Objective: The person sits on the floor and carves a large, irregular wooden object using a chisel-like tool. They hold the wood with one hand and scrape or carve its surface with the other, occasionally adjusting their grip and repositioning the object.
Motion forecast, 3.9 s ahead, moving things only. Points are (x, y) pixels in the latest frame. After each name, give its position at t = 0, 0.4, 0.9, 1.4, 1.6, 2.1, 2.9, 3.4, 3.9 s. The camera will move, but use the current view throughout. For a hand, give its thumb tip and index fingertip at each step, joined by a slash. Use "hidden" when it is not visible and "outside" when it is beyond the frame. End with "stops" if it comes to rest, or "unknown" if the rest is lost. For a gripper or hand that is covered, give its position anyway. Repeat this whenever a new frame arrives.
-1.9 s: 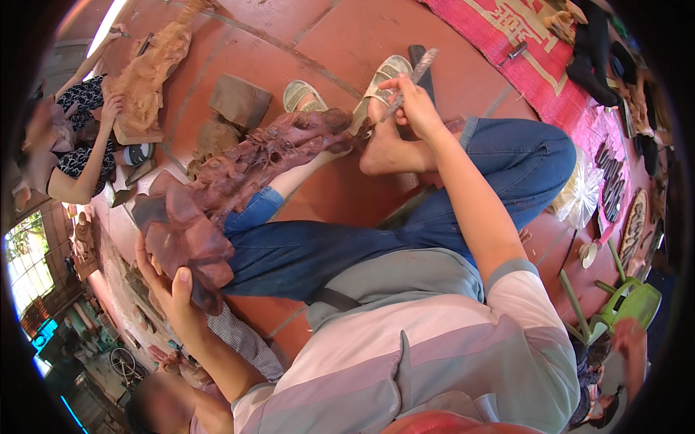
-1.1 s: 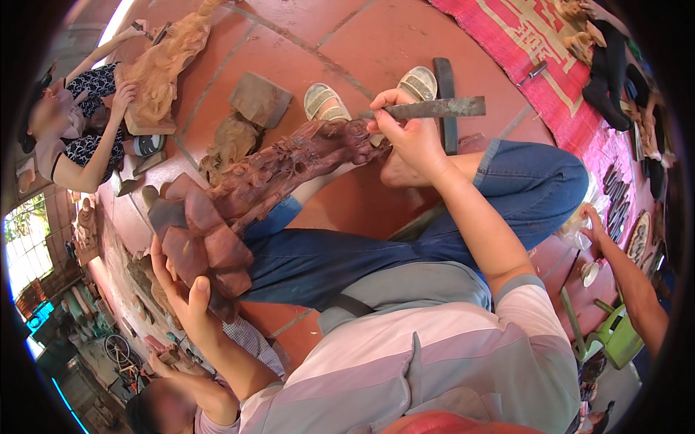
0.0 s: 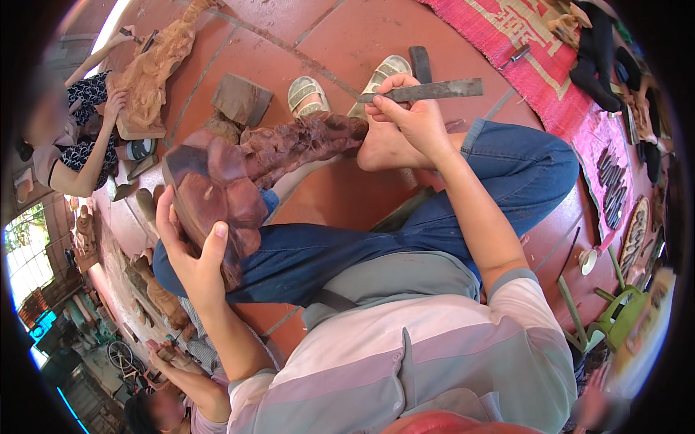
flat metal scraping chisel: (421, 92) (395, 107) (378, 92) (354, 100) (388, 80) (375, 80) (373, 72) (344, 109) (354, 104)
left hand: (221, 224)/(169, 189) (238, 234)/(176, 194) (222, 231)/(166, 192) (213, 224)/(164, 186) (211, 224)/(163, 189) (213, 225)/(165, 187) (207, 219)/(166, 183) stops
right hand: (378, 99)/(381, 91) (358, 117)/(361, 113) (359, 105)/(359, 101) (343, 113)/(340, 110) (365, 98)/(365, 97) (356, 100)/(357, 98) (361, 87)/(361, 86) (336, 117)/(333, 120) (342, 119)/(343, 120)

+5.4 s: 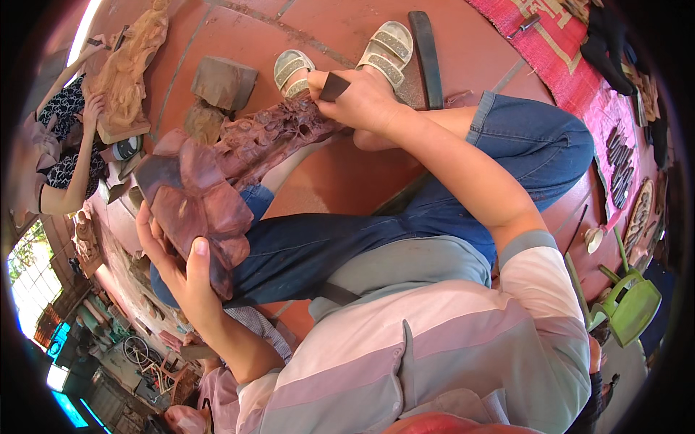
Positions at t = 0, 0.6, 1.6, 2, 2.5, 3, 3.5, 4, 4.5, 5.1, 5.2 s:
flat metal scraping chisel: (330, 90) (345, 83) (386, 43) (340, 78) (343, 80) (353, 71) (402, 41) (396, 47) (394, 46) (363, 64) (400, 46)
right hand: (323, 101)/(325, 95) (323, 99)/(328, 95) (348, 66)/(356, 63) (327, 94)/(328, 93) (325, 99)/(332, 95) (327, 95)/(342, 88) (358, 62)/(376, 58) (355, 66)/(369, 63) (352, 62)/(367, 61) (340, 75)/(353, 73) (353, 65)/(368, 62)

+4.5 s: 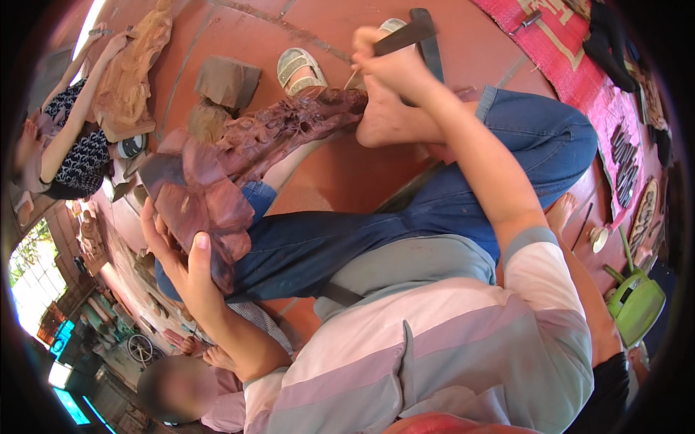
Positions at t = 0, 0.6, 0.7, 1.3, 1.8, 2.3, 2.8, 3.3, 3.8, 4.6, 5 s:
flat metal scraping chisel: (392, 42) (363, 61) (399, 42) (393, 40) (372, 48) (350, 52) (345, 60) (350, 76) (362, 61) (406, 31) (345, 74)
right hand: (351, 59)/(366, 59) (341, 73)/(353, 71) (353, 63)/(368, 59) (354, 61)/(367, 60) (344, 65)/(356, 63) (327, 76)/(341, 71) (323, 86)/(330, 83) (328, 94)/(342, 89) (333, 85)/(348, 79) (369, 51)/(385, 48) (323, 92)/(338, 86)

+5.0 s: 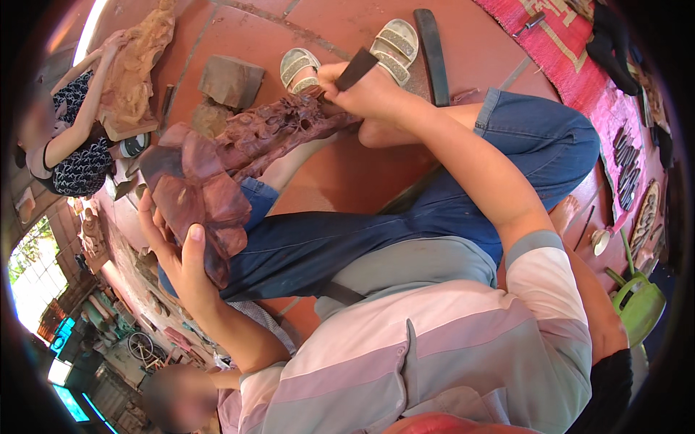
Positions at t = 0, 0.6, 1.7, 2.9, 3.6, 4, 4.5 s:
flat metal scraping chisel: (351, 74) (380, 141) (369, 145) (366, 145) (359, 144) (369, 153) (365, 135)
right hand: (329, 92)/(343, 86) (354, 126)/(356, 119) (345, 124)/(349, 119) (350, 130)/(350, 123) (344, 133)/(348, 126) (350, 137)/(353, 131) (352, 132)/(355, 127)

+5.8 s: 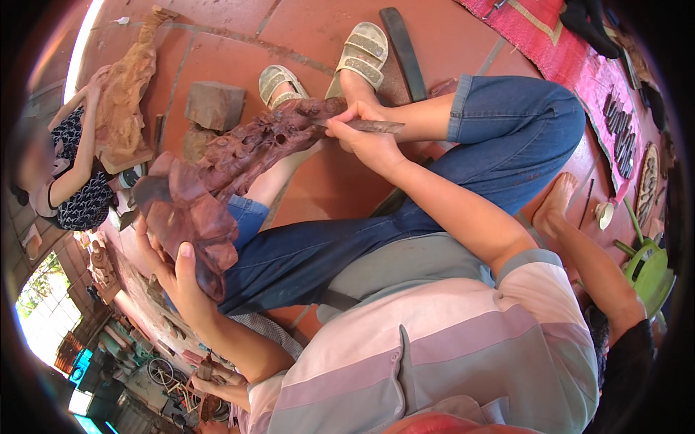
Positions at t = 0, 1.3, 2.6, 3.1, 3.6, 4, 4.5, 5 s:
flat metal scraping chisel: (361, 126) (346, 152) (340, 148) (335, 139) (343, 126) (339, 123) (426, 65) (414, 55)
left hand: (180, 244)/(146, 215) (190, 243)/(146, 218) (193, 239)/(148, 214) (191, 239)/(148, 214) (192, 239)/(148, 214) (189, 238)/(147, 212) (175, 235)/(142, 206) (171, 234)/(144, 206)
right hand: (326, 123)/(336, 119) (323, 137)/(329, 135) (322, 135)/(324, 132) (318, 130)/(320, 123) (317, 122)/(326, 121) (320, 119)/(325, 116) (395, 56)/(387, 48) (385, 51)/(374, 52)

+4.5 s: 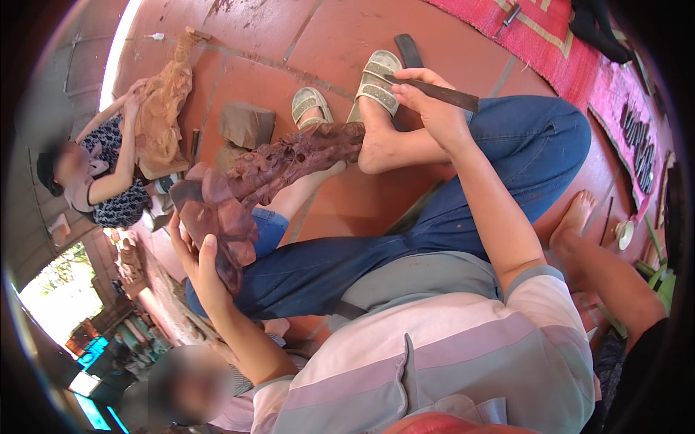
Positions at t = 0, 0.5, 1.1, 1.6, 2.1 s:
flat metal scraping chisel: (432, 92) (422, 82) (405, 79) (338, 86) (354, 80)
right hand: (403, 85)/(396, 78) (394, 81)/(385, 81) (366, 97)/(362, 93) (328, 120)/(329, 113) (337, 109)/(340, 103)

